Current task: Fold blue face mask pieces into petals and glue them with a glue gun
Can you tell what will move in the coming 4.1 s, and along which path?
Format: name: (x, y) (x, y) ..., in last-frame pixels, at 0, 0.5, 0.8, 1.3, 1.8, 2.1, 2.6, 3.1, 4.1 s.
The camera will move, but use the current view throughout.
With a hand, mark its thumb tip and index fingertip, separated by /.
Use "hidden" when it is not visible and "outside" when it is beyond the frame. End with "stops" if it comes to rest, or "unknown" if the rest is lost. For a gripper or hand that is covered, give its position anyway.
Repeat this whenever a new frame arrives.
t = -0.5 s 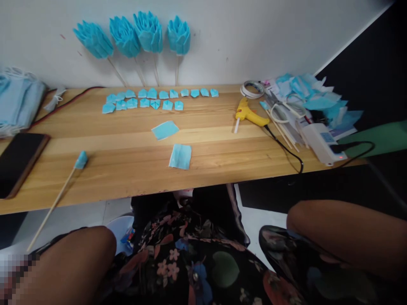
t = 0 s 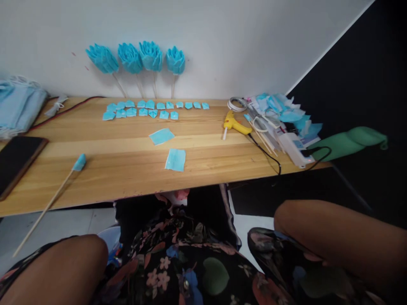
blue and white square mask piece: (176, 160) (176, 160) (176, 161) (177, 135) (172, 121) (174, 122) (172, 122) (176, 109) (163, 115)

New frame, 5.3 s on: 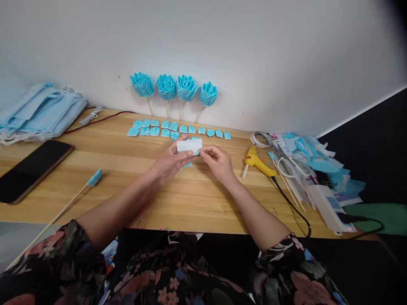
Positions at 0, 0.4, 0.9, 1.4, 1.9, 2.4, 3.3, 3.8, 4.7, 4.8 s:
blue and white square mask piece: (189, 147) (189, 149) (188, 148) (192, 151) (198, 146) (195, 145) (198, 145) (199, 155) (202, 163) (198, 156)
left hand: (193, 150)/(191, 134) (196, 156)/(190, 134) (192, 153)/(184, 128) (194, 156)/(190, 126) (191, 148)/(186, 128) (196, 150)/(196, 154) (194, 149)/(192, 158) (196, 154)/(193, 164) (199, 161)/(195, 172) (195, 156)/(193, 166)
right hand: (200, 153)/(199, 152) (201, 152)/(199, 153) (197, 156)/(202, 134) (198, 158)/(197, 139) (200, 153)/(201, 138) (198, 155)/(199, 138) (195, 156)/(196, 143) (204, 149)/(198, 142) (209, 146)/(203, 139) (212, 144)/(204, 138)

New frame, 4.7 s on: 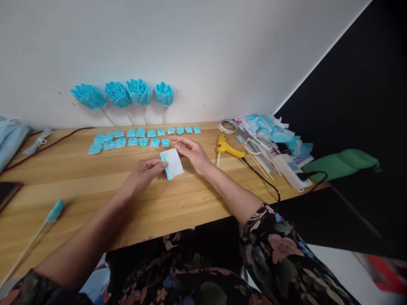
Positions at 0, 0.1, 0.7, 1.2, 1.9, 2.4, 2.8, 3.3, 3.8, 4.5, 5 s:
blue and white square mask piece: (172, 164) (167, 158) (160, 150) (158, 151) (160, 150) (159, 151) (157, 150) (160, 151) (162, 150) (164, 150) (159, 147)
left hand: (169, 163)/(167, 174) (164, 159)/(165, 169) (157, 152)/(159, 160) (156, 151)/(160, 154) (156, 151)/(161, 152) (157, 151)/(161, 154) (160, 154)/(161, 157) (161, 156)/(163, 158) (163, 156)/(163, 163) (159, 153)/(160, 158) (156, 152)/(158, 159)
right hand: (174, 146)/(168, 140) (176, 144)/(169, 139) (173, 148)/(166, 138) (172, 154)/(165, 137) (168, 158)/(163, 162) (166, 160)/(161, 163) (167, 156)/(168, 156) (168, 154)/(171, 152) (167, 155)/(166, 142) (168, 154)/(166, 142) (203, 126)/(200, 107)

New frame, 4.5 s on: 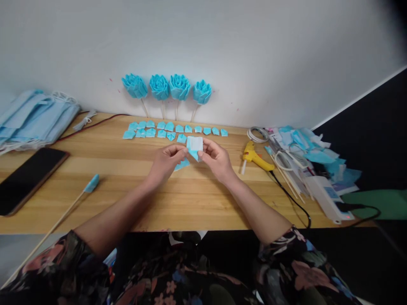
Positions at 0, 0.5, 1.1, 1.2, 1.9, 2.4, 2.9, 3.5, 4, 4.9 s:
blue and white square mask piece: (195, 147) (190, 143) (190, 143) (188, 138) (191, 141) (188, 140) (189, 143) (190, 144) (190, 144) (186, 142)
yellow glue gun: (253, 155) (253, 155) (253, 155) (257, 152) (239, 135) (241, 139) (233, 149) (233, 152) (232, 152) (228, 157)
left hand: (189, 149)/(189, 154) (187, 147)/(187, 154) (187, 146)/(188, 154) (187, 145)/(187, 154) (188, 145)/(188, 158) (184, 141)/(183, 155) (187, 143)/(184, 156) (186, 144)/(184, 157) (186, 145)/(184, 156) (183, 142)/(182, 149)
right hand: (199, 152)/(197, 139) (240, 129)/(241, 109) (261, 164)/(257, 154) (260, 162)/(258, 153) (226, 146)/(228, 147) (229, 152)/(220, 158) (223, 159)/(215, 165) (218, 161)/(214, 169) (217, 162)/(215, 170) (214, 169)/(216, 172)

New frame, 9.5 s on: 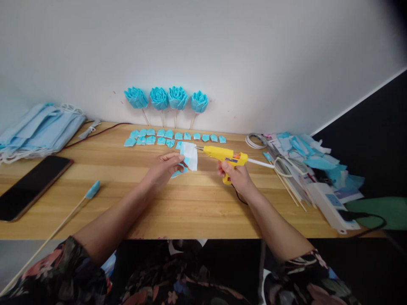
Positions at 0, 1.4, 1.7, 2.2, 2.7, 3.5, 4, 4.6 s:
blue and white square mask piece: (189, 155) (186, 152) (186, 150) (187, 152) (187, 152) (182, 145) (182, 146) (179, 143)
yellow glue gun: (226, 157) (228, 154) (226, 158) (224, 159) (224, 159) (225, 160) (223, 161) (220, 164)
left hand: (184, 156)/(185, 161) (182, 153)/(182, 158) (181, 152)/(182, 157) (182, 154)/(183, 159) (182, 154)/(183, 158) (178, 148)/(180, 153) stops
right hand: (220, 162)/(216, 169) (222, 159)/(219, 166) (222, 163)/(216, 169) (219, 164)/(219, 172) (218, 165)/(219, 173) (220, 167)/(216, 173) (217, 167)/(217, 174) (212, 170)/(214, 174)

